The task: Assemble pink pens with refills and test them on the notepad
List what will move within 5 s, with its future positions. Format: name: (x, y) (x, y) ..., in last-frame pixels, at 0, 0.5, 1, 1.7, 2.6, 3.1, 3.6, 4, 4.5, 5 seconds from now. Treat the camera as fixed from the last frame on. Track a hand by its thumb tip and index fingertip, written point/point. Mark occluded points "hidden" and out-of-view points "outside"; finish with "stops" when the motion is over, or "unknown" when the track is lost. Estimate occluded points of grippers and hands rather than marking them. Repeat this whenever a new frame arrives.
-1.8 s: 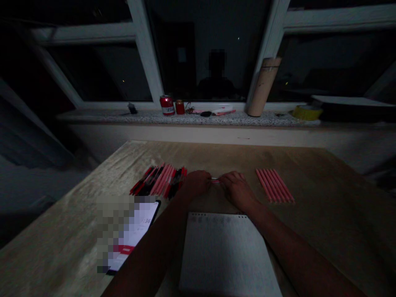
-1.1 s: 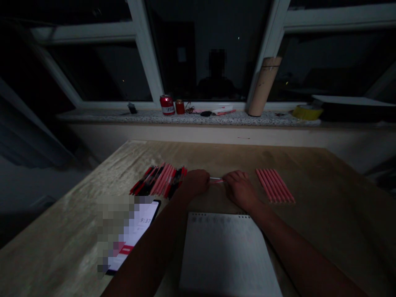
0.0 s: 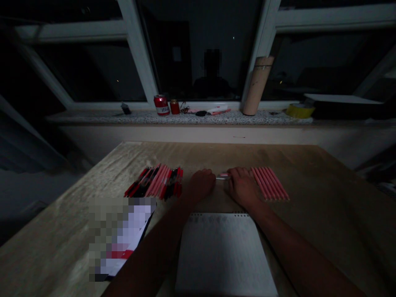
pink pen barrel: (225, 175) (223, 175) (213, 185) (212, 186) (215, 186) stops
white pen refill: (220, 178) (220, 178) (211, 178) stops
left hand: (215, 181)/(212, 183) (214, 182)/(212, 184) (204, 173)/(203, 175) (202, 178)/(200, 177) (196, 167)/(199, 168) (195, 166)/(195, 164) (204, 176)/(204, 172) (209, 180)/(210, 179) stops
right hand: (231, 179)/(228, 175) (230, 179)/(226, 176) (221, 188)/(215, 186) (221, 191)/(215, 188) (234, 169)/(230, 166) (241, 166)/(238, 165) (231, 171)/(230, 171) (221, 183)/(218, 183) (218, 188)/(218, 189) (221, 190)/(219, 189)

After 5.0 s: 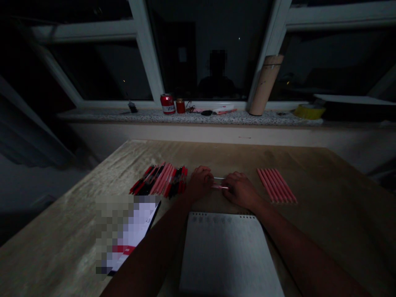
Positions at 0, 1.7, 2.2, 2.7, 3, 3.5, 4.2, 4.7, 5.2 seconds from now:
pink pen barrel: (220, 186) (218, 174) stops
left hand: (213, 179)/(213, 181) (209, 180)/(208, 180) (213, 183)/(208, 183) (212, 182)/(210, 182) (214, 182)/(212, 182) (216, 174)/(216, 175) stops
right hand: (226, 191)/(224, 189) (229, 183)/(229, 185) (227, 185)/(228, 187) (226, 185)/(227, 186) (226, 185)/(226, 186) (223, 177)/(223, 177) stops

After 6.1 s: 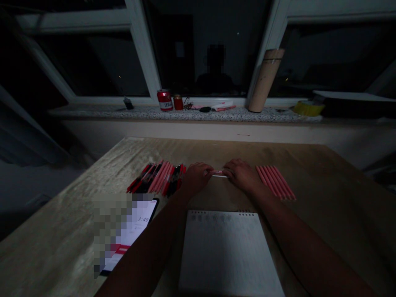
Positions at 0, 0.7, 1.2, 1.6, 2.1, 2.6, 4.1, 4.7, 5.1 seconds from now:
left hand: (215, 172)/(213, 172) (206, 170)/(206, 170) (205, 171)/(205, 171) (208, 172)/(208, 172) (207, 171)/(208, 172) (207, 167)/(208, 169) (219, 170)/(216, 170) (217, 172)/(215, 176) (215, 169)/(214, 173)
right hand: (224, 171)/(225, 169) (226, 171)/(226, 170) (225, 172)/(224, 170) (224, 174)/(223, 171) (223, 174)/(221, 171) (223, 173)/(218, 168) (219, 176)/(218, 173) (226, 177)/(225, 177) (226, 177)/(226, 179)

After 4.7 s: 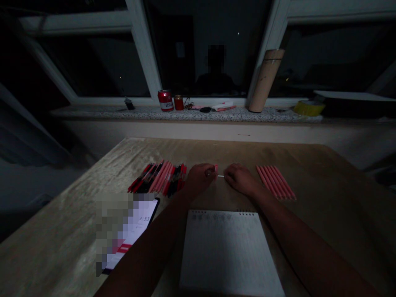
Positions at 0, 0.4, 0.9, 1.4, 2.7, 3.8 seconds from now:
pink pen barrel: (215, 169) (215, 168) (214, 169) (219, 170) (222, 177) (222, 177)
white pen refill: (220, 176) (220, 177) (221, 174) (232, 158) (230, 165) (224, 169)
left hand: (217, 172)/(215, 176) (215, 169)/(214, 173) (215, 169)/(214, 174) (220, 173)/(219, 176) (225, 178)/(223, 179) (224, 180)/(222, 182)
right hand: (227, 176)/(226, 177) (226, 177)/(226, 179) (228, 175)/(227, 177) (239, 158)/(238, 155) (236, 157)/(231, 159) (224, 166)/(223, 168)

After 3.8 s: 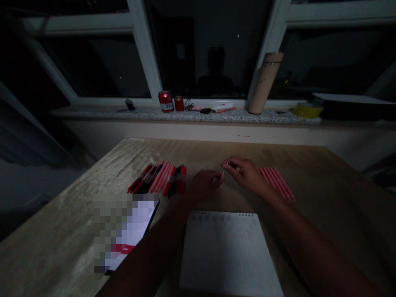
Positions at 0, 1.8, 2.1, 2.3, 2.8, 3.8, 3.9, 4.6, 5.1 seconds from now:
pink pen barrel: (222, 178) (213, 169) (213, 170) (213, 169) (214, 170) (222, 178) stops
white pen refill: (224, 170) (213, 156) (214, 156) (214, 156) (216, 157) (225, 164) stops
left hand: (224, 181)/(221, 183) (213, 172)/(214, 168) (213, 172)/(213, 169) (213, 172)/(213, 170) (215, 173)/(215, 167) (224, 178)/(224, 176) stops

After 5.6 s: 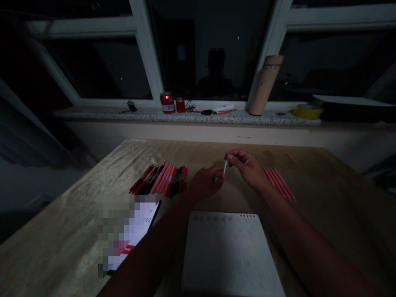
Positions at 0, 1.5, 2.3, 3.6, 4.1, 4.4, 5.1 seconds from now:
white pen refill: (225, 166) (222, 160) (223, 160) (215, 165) (219, 168) hidden hidden
short pink pen tip section: hidden hidden hidden (210, 152) (217, 158) stops
left hand: (225, 177)/(225, 176) (220, 176)/(221, 174) (208, 176)/(201, 179) (211, 155)/(210, 153) (218, 162)/(216, 159) (218, 162)/(217, 160) (220, 165)/(219, 159)
right hand: (229, 157)/(227, 157) (219, 172)/(221, 171) (220, 170)/(223, 170) (217, 176)/(219, 177) (217, 174)/(220, 175) (218, 173)/(220, 174) (219, 174)/(219, 171)

